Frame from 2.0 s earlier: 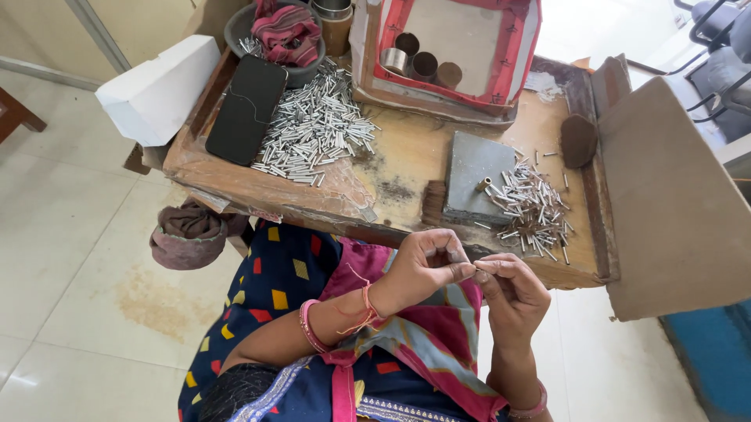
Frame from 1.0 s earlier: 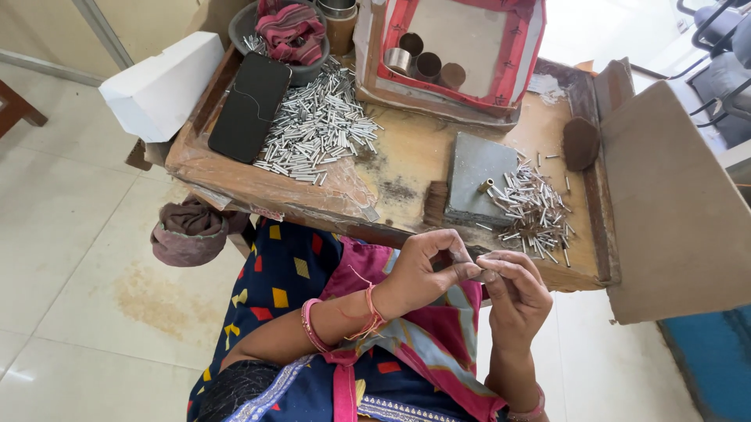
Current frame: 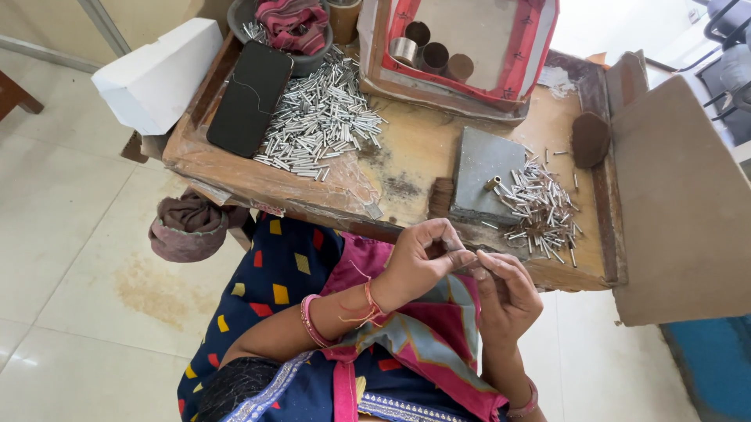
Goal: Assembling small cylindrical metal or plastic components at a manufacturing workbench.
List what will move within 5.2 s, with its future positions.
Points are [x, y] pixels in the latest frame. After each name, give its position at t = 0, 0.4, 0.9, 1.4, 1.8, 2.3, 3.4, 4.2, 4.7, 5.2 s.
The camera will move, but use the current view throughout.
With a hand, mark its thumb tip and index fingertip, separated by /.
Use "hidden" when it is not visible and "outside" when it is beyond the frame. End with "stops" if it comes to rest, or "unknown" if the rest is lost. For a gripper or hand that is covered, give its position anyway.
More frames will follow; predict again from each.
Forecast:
small silver tube: [473, 260] [482, 282] [472, 250] hidden hidden hidden hidden hidden hidden hidden
left hand: [470, 256]/[454, 252] [477, 281]/[460, 272] [467, 257]/[458, 258] [438, 166]/[434, 151] [450, 177]/[444, 172] [429, 147]/[442, 151] [299, 256]/[314, 227] [311, 280]/[319, 268] [422, 196]/[431, 187] [426, 201]/[427, 191]
right hand: [480, 270]/[485, 258] [493, 280]/[491, 271] [472, 260]/[478, 250] [562, 195]/[577, 182] [452, 227]/[458, 214] [435, 205]/[434, 198] [443, 191]/[441, 184] [444, 193]/[441, 187] [440, 204]/[441, 198] [458, 196]/[459, 190]

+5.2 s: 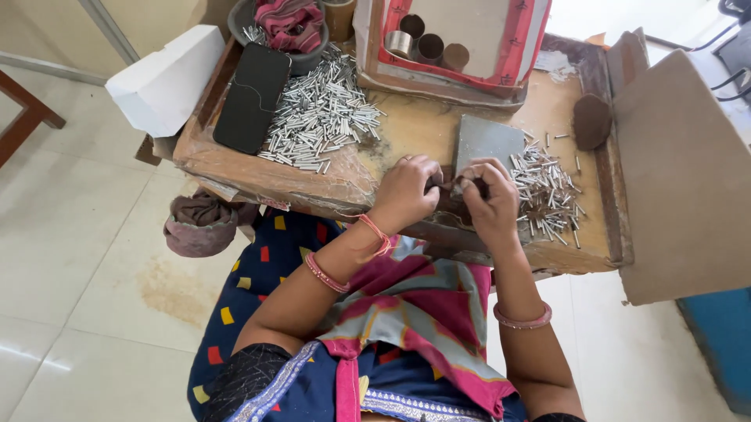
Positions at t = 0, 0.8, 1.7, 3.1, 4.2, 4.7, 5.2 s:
small silver tube: hidden hidden [478, 239] [461, 212] [491, 243] [488, 253] [485, 255]
left hand: [434, 190]/[435, 181] [427, 197]/[434, 159] [472, 236]/[471, 234] [451, 211]/[457, 206] [480, 252]/[488, 249] [483, 259]/[475, 252] [477, 258]/[472, 252]
right hand: [466, 184]/[466, 178] [454, 233]/[455, 225] [468, 258]/[465, 250] [486, 226]/[486, 224] [503, 261]/[501, 253] [505, 258]/[505, 249] [493, 261]/[494, 251]

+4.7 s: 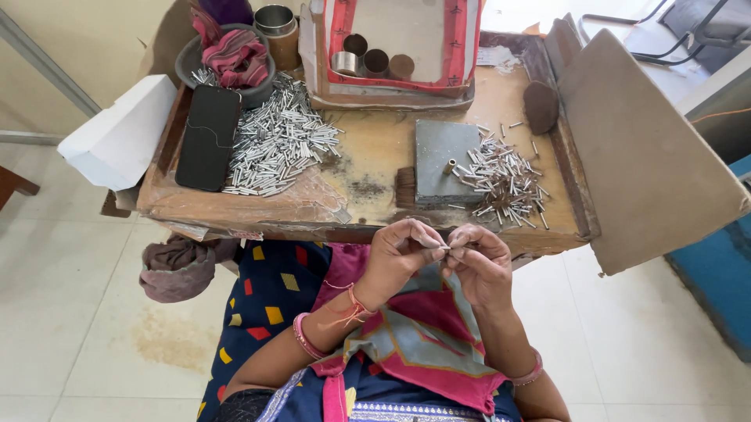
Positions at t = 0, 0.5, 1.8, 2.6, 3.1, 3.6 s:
right hand: [463, 249]/[461, 241] [450, 254]/[448, 244] [452, 255]/[454, 245] [449, 256]/[454, 250] [446, 261]/[451, 254] [453, 263]/[449, 262]

